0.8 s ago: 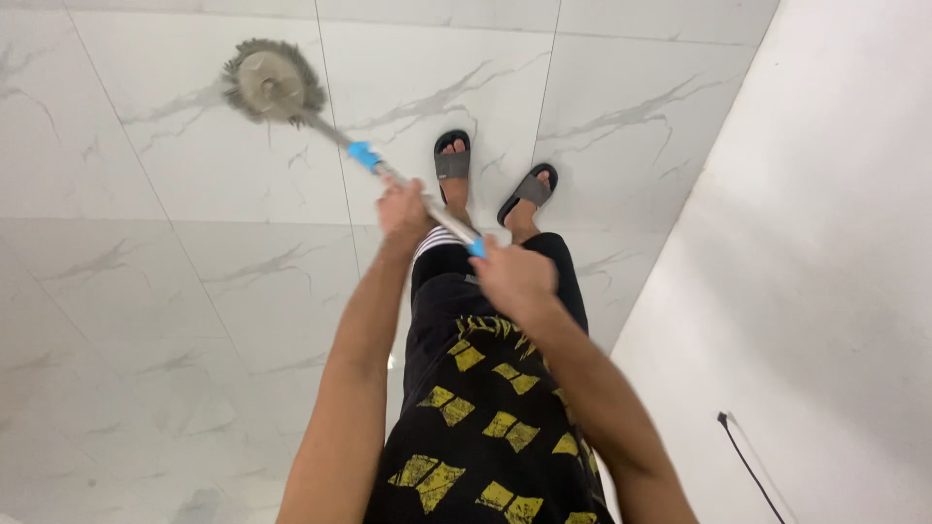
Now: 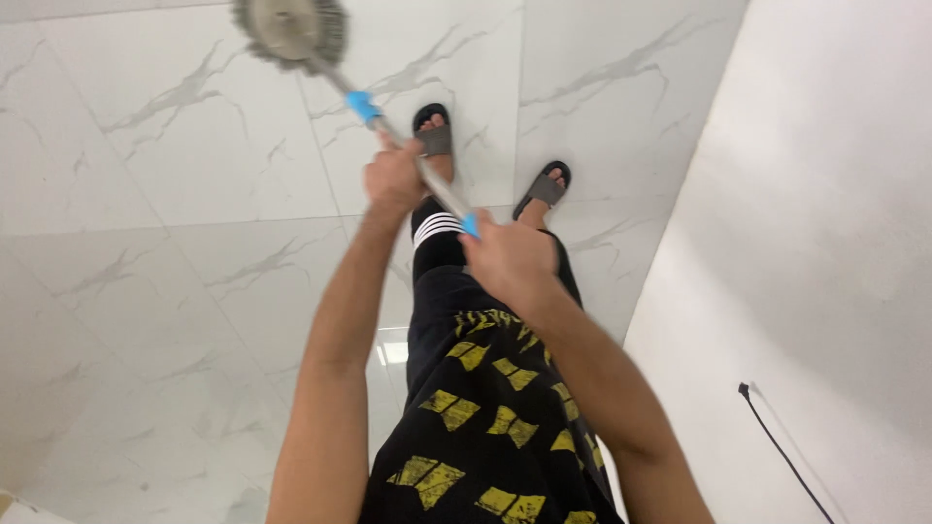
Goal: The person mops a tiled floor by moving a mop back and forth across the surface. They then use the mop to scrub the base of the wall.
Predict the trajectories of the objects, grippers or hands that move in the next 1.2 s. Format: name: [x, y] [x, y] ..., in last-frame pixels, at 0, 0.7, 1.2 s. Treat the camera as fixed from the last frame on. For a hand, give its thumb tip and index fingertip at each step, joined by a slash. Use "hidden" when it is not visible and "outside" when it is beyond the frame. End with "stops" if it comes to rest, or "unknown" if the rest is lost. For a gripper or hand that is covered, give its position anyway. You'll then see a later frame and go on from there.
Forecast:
spin mop with round gray head and blue grips: [363, 106] [726, 215] [523, 194]
left hand: [428, 173]/[418, 157] [758, 294]/[757, 273] [581, 235]/[566, 227]
right hand: [465, 236]/[480, 216] [818, 395]/[843, 378] [649, 305]/[652, 285]

